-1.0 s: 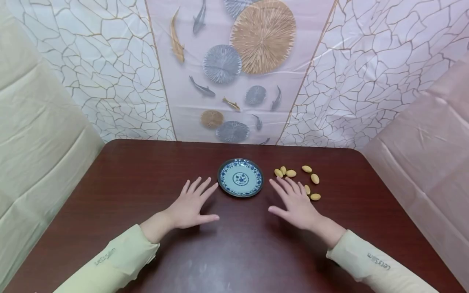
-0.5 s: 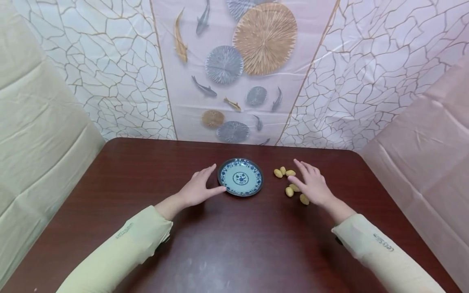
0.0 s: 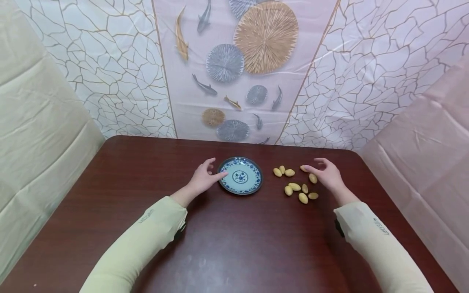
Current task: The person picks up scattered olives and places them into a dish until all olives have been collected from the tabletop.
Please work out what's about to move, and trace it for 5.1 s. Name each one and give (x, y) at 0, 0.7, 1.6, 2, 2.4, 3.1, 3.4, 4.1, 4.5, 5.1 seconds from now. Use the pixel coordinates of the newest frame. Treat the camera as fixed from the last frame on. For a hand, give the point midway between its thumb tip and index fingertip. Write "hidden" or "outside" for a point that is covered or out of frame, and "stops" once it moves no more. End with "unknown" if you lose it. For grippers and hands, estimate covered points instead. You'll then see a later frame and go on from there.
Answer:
yellow olive: (313, 178) (313, 178) (314, 178) (313, 174) (300, 166) (263, 162) (249, 165) (234, 177) (231, 180) (231, 182)
right hand: (313, 162) (317, 175) (318, 176) (318, 173) (304, 164) (270, 160) (256, 164) (240, 176) stops

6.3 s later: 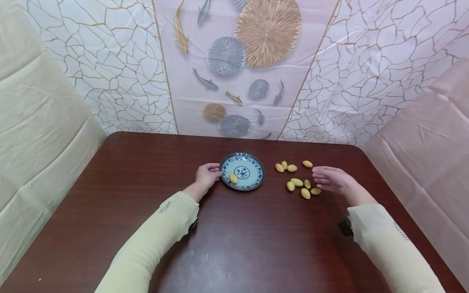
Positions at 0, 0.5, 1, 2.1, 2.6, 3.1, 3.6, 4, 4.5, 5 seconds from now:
yellow olive: (315, 191) (315, 191) (313, 191) (305, 179) (284, 171) (261, 172) (246, 178) (239, 182) stops
right hand: (315, 169) (319, 181) (314, 188) (309, 176) (288, 169) (266, 169) (250, 175) (244, 178) (244, 179) (260, 168)

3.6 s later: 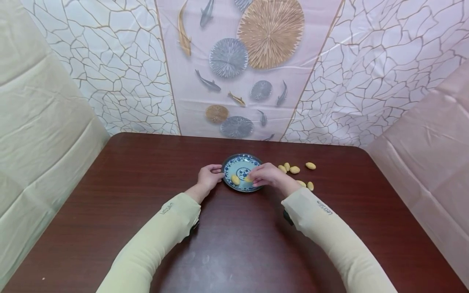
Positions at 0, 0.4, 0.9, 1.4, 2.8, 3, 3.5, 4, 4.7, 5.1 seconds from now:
yellow olive: (248, 179) (241, 183) stops
yellow olive: (308, 195) (308, 195) (308, 195) (308, 195) (308, 195) (308, 195) (307, 195) (305, 193) (289, 179) (272, 175)
right hand: (253, 176) (247, 180) (246, 181) (263, 170) (313, 191) (312, 193) (311, 192) (308, 190) (294, 178) (277, 173)

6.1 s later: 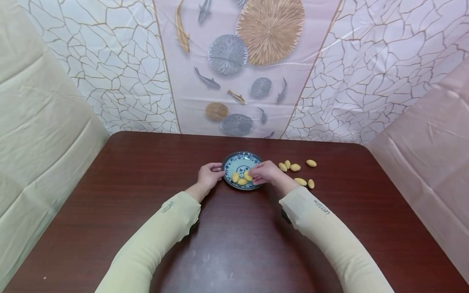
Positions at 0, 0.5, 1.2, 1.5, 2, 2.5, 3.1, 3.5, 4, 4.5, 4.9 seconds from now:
yellow olive: (311, 184) (311, 184) (311, 184) (311, 184) (311, 184) (311, 184) (310, 184) (311, 183) (308, 178) (296, 171) (285, 169)
right hand: (253, 173) (254, 172) (260, 168) (277, 164) (303, 166) (313, 174) (311, 180) (312, 179) (310, 174) (300, 167) (289, 165)

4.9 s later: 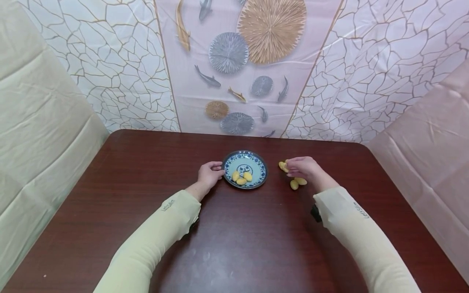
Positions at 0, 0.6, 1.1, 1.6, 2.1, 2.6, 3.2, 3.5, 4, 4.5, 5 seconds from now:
yellow olive: (286, 168) (265, 170) (255, 172) stops
yellow olive: (300, 181) (300, 181) (300, 181) (300, 181) (300, 181) (300, 181) (300, 181) (299, 180) (299, 179) (295, 172) (285, 168)
right hand: (290, 164) (268, 166) (259, 170) (258, 172) (267, 163) (292, 163) (302, 174) (300, 178) (301, 177) (296, 170) (289, 165)

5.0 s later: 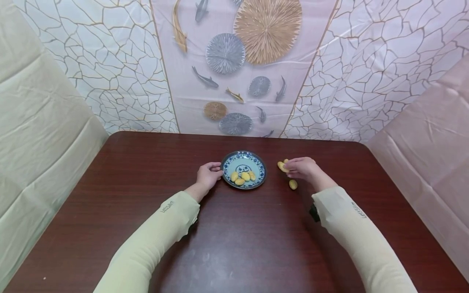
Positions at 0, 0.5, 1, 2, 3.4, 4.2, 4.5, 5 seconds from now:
yellow olive: (284, 168) (270, 166) (259, 168) (251, 168) stops
yellow olive: (293, 184) (293, 184) (293, 184) (293, 184) (293, 184) (292, 184) (291, 184) (281, 172)
right hand: (288, 165) (275, 163) (263, 165) (257, 166) (296, 176) (295, 181) (295, 180) (286, 168)

